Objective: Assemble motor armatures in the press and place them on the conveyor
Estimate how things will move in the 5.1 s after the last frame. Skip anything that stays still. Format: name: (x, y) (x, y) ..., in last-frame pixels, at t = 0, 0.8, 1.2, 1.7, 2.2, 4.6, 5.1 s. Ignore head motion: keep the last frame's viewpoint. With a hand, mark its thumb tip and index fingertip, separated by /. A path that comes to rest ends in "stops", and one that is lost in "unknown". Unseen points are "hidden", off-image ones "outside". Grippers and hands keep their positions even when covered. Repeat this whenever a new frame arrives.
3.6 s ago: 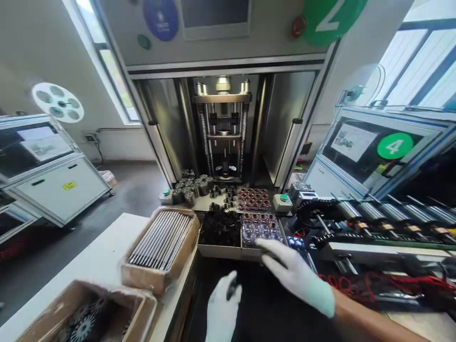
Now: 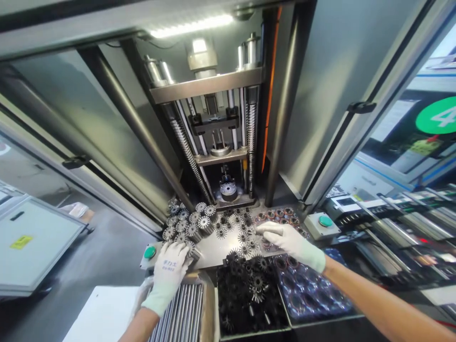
slotted steel rotor core: (191, 253) (200, 222) (220, 170) (226, 172) (229, 179) hidden hidden
left hand: (187, 257)/(189, 249) (200, 228)/(198, 226) (218, 177)/(218, 168) (228, 174)/(227, 169) (209, 223)/(206, 222) (209, 185)/(200, 168) unknown
right hand: (266, 236)/(257, 233) (230, 172)/(227, 169) (230, 172)/(227, 169) (238, 254)/(230, 242) (239, 249)/(234, 247) (349, 237)/(330, 224) unknown

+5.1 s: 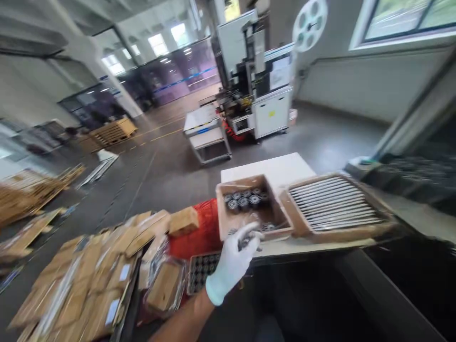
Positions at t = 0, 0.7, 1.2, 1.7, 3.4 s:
left hand: (257, 236)/(256, 224) (152, 291)/(152, 282) (167, 281)/(165, 274) (148, 286)/(154, 288) (162, 291)/(164, 287)

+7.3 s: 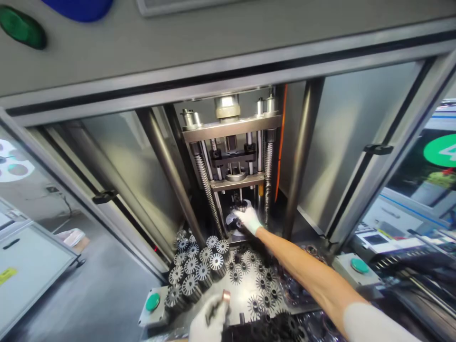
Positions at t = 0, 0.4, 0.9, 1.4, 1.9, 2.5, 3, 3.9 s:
motor armature with shaft: (240, 206) (344, 272) (455, 275) hidden hidden hidden hidden hidden
slotted steel rotor core: hidden hidden hidden hidden (176, 294) (194, 291) (198, 294) (242, 200)
right hand: (234, 211)/(238, 205) (341, 288)/(335, 266) (432, 266)/(442, 272) (367, 277)/(354, 262) (253, 305)/(252, 302) (289, 284)/(282, 278) (248, 200)/(247, 192) (268, 330)/(258, 321)

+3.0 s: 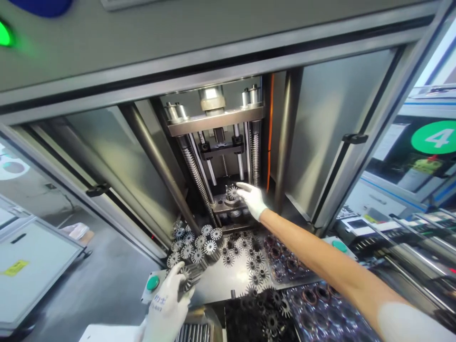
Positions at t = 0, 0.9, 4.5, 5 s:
slotted steel rotor core: (191, 276) (232, 191) hidden hidden
left hand: (187, 288)/(187, 279) (234, 193)/(234, 187) (318, 317)/(318, 305) (404, 297)/(389, 280)
right hand: (237, 191)/(237, 184) (254, 304)/(246, 297) (370, 330)/(366, 333) unknown

